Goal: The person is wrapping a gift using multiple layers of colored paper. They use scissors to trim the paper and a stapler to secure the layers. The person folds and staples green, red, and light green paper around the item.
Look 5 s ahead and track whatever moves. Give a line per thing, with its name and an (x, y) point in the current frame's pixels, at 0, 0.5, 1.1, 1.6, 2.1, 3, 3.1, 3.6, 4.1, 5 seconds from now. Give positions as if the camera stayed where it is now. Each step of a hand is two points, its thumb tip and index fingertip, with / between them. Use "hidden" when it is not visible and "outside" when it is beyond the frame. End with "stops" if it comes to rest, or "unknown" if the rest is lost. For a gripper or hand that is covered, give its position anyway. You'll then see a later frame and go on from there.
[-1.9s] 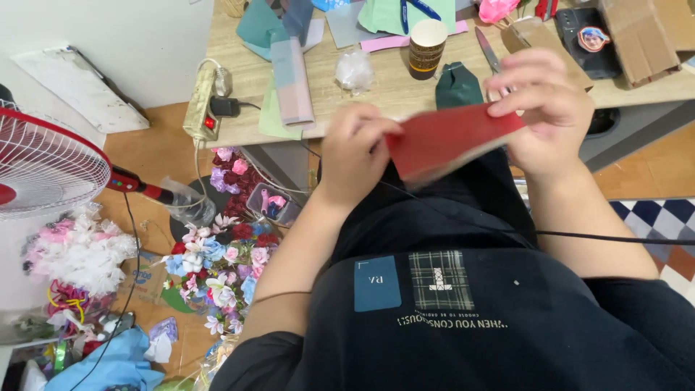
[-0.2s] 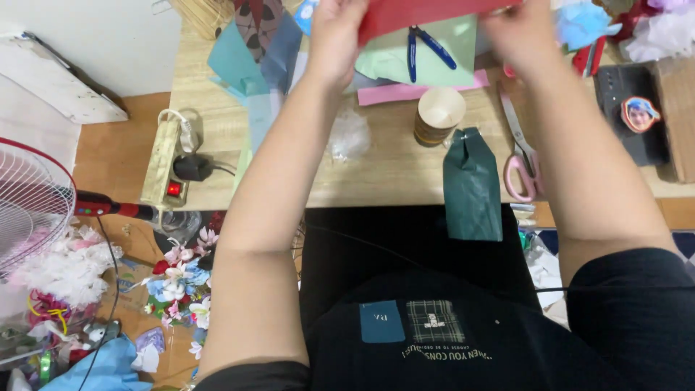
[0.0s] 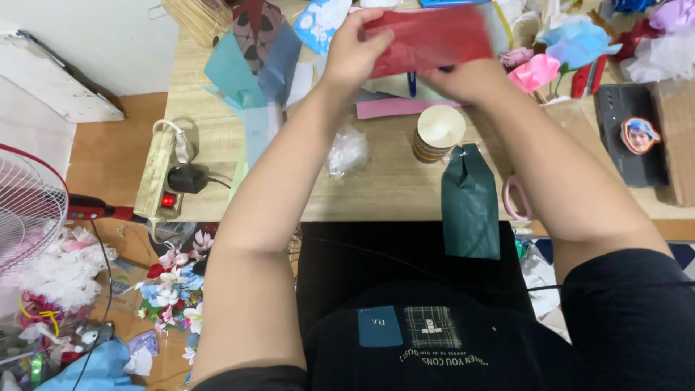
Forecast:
red paper sheet: (429, 40) (404, 52) (411, 61) (403, 69) (415, 61) stops
blue-handled cutters: (414, 83) (453, 42) (443, 42) (442, 48) (451, 45) (446, 47) (445, 47) (452, 43) (445, 43) (432, 52)
light green paper sheet: (409, 88) (409, 88) (409, 88) (409, 88) (412, 92) (390, 66) (390, 65) (391, 51) (393, 53) (381, 65)
translucent grey-blue sheet: (344, 90) (344, 90) (344, 90) (344, 90) (365, 70) (362, 44) (360, 42) (357, 45) (359, 42) hidden
left hand: (390, 32)/(383, 13) (358, 54)/(360, 59) (379, 88)/(379, 58) (331, 78)/(332, 69) (370, 60)/(360, 51) (373, 47)/(376, 27) (372, 38)/(374, 28) (356, 70)/(341, 22) (355, 76)/(377, 46) (392, 105)/(373, 52)
right hand: (414, 73)/(428, 58) (424, 60)/(461, 31) (422, 61)/(450, 30) (415, 83)/(452, 17) (427, 67)/(456, 23) (429, 70)/(448, 27) (428, 71)/(448, 28) (435, 53)/(462, 19) (429, 65)/(447, 30) (420, 79)/(443, 41)

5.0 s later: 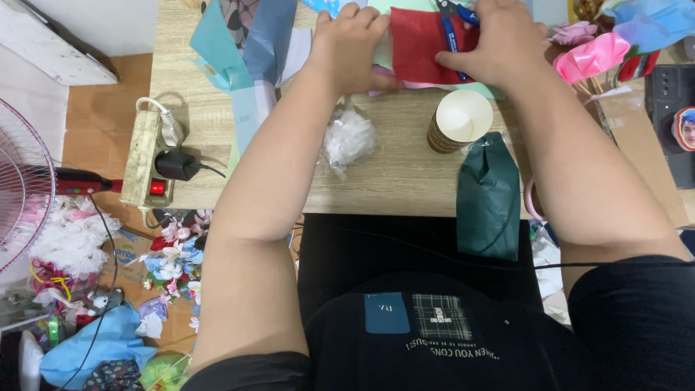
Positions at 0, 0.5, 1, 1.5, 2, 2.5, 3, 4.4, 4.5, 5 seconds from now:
red paper sheet: (437, 46) (438, 21) (445, 22) (453, 129) (453, 129) (453, 129) (453, 129) hidden hidden hidden
dark green wrapping paper: (488, 199) (488, 199) (488, 199) (487, 215) (489, 212) (476, 239) (476, 261) (446, 239) (443, 233) (442, 247)
blue-handled cutters: (455, 24) (443, 32) (448, 39) (473, 115) (473, 115) (473, 115) (473, 115) hidden hidden hidden
light green paper sheet: (391, 38) (394, 43) (388, 24) (405, 89) (405, 89) (405, 89) (405, 89) hidden hidden hidden
pink paper sheet: (413, 85) (422, 80) (423, 86) (423, 142) stops
clear tape strip: hidden hidden hidden hidden hidden hidden hidden (515, 201) (499, 207) (450, 256)
left hand: (402, 88)/(383, 21) (407, 73)/(379, 11) (407, 64)/(393, 21) (410, 184)/(403, 128) (462, 265)/(458, 235) (458, 227)/(468, 205) (476, 240)/(481, 218) (430, 224)/(425, 206) (433, 226)/(427, 209) (438, 242)/(439, 239)
right hand: (437, 58)/(469, 10) (430, 59)/(461, 1) (448, 29)/outside (481, 193)/(508, 145) (501, 200)/(501, 183) (503, 244)/(505, 233) (506, 256)/(508, 253) (529, 192)/(528, 203) (513, 213)/(509, 220) (458, 267)/(452, 261)

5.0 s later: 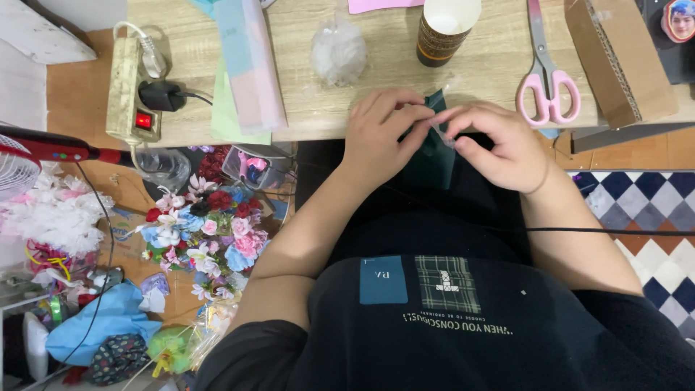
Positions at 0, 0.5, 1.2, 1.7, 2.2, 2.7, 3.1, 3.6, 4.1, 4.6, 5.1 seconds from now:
dark green wrapping paper: (435, 147) (427, 145) (426, 144) (426, 146) (427, 146) (427, 148) (427, 144) (429, 140) (423, 141) (426, 123) (429, 120)
clear tape strip: (442, 131) (302, 52) hidden hidden hidden hidden hidden hidden hidden hidden hidden
left hand: (430, 121)/(430, 115) (282, 62)/(291, 55) (330, 78)/(320, 48) (311, 86)/(316, 62) (317, 61)/(323, 61) (368, 108)/(339, 46) (361, 90)/(339, 53) (417, 124)/(409, 109) (401, 109)/(393, 115) (361, 90)/(363, 93) (305, 56)/(304, 62)
right hand: (450, 138)/(444, 136) (457, 136)/(449, 129) (444, 145)/(440, 136) (441, 149)/(439, 140) (436, 157)/(436, 144) (433, 162)/(435, 146) (445, 150)/(446, 138) (435, 149)/(436, 123) (427, 147)/(421, 135) (438, 135)/(423, 133) (437, 135)/(425, 133)

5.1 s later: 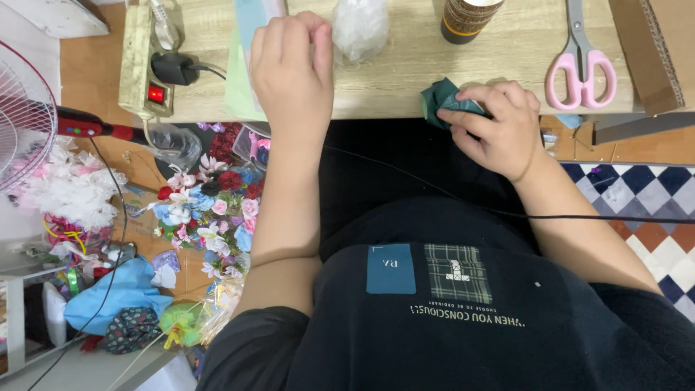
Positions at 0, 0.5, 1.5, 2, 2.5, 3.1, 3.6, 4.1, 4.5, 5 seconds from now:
dark green wrapping paper: (445, 102) (445, 101) (464, 103) (465, 131) (461, 140) (481, 163) (497, 199) (496, 218) (474, 195) (487, 158)
left hand: (321, 26)/(319, 33) (353, 21)/(356, 12) (442, 102)/(441, 87) (450, 104)/(451, 94) (445, 112)/(448, 108) (431, 175)/(436, 169) (476, 203)/(491, 171) (468, 183)/(479, 148) (412, 148)/(407, 96) (413, 174)/(379, 84)
right hand: (454, 117)/(441, 115) (455, 114)/(440, 114) (463, 117)/(477, 80) (492, 104)/(501, 86) (490, 114)/(493, 102) (523, 104)/(526, 102) (512, 139)/(495, 132) (474, 160)/(485, 97) (503, 152)/(512, 109) (558, 120)/(580, 110)

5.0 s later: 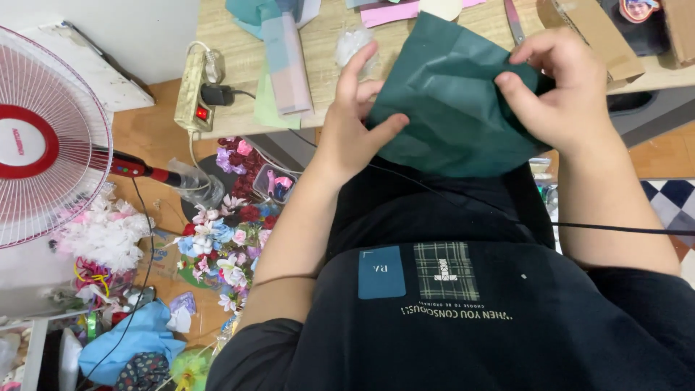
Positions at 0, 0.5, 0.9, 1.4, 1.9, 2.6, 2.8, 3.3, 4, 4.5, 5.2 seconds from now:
dark green wrapping paper: (458, 100) (454, 73) (441, 64) (450, 62) (511, 53) (536, 86) (523, 75) (522, 64) (502, 65) (526, 81) (513, 93)
left hand: (404, 113)/(374, 45) (371, 79)/(344, 43) (364, 75)/(335, 44) (370, 82)/(338, 48) (374, 58)/(331, 19) (481, 103)/(462, 107) (477, 99)/(463, 106) (466, 101)/(462, 109) (461, 107)/(452, 110) (467, 93)/(450, 105) (464, 96)/(450, 103)
right hand: (507, 73)/(519, 60) (571, 61)/(583, 13) (576, 60)/(580, 29) (511, 87)/(511, 72) (535, 73)/(513, 86) (520, 104)/(507, 79) (520, 104)/(490, 90) (513, 93)/(472, 96) (517, 102)/(475, 118) (483, 115)/(476, 129) (482, 109)/(477, 113)

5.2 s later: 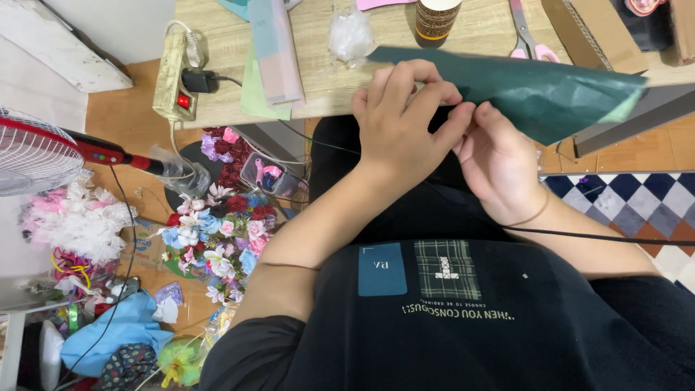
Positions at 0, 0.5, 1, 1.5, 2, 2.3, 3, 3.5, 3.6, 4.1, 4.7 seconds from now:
dark green wrapping paper: (516, 92) (521, 108) (514, 91) (519, 109) (490, 86) (509, 80) (493, 65) (498, 47) (499, 48) (500, 55) (504, 64)
clear tape strip: hidden hidden hidden hidden hidden (430, 90) (383, 66) hidden hidden hidden hidden
left hand: (465, 95)/(450, 101) (451, 101)/(453, 104) (440, 98)/(443, 105) (444, 91)/(443, 103) (436, 97)/(439, 108) (417, 82)/(428, 91) (357, 54)/(375, 62) (340, 31)/(339, 38) (341, 47)/(339, 24) (347, 51)/(346, 47) (358, 61)/(354, 46)
right hand: (481, 106)/(476, 111) (468, 109)/(470, 90) (479, 106)/(465, 105) (473, 111)/(461, 108) (465, 109)/(451, 103) (473, 105)/(453, 105) (476, 88)/(465, 96) (494, 74)/(484, 84) (492, 77)/(482, 86) (488, 84)/(481, 94) (482, 97)/(472, 109)

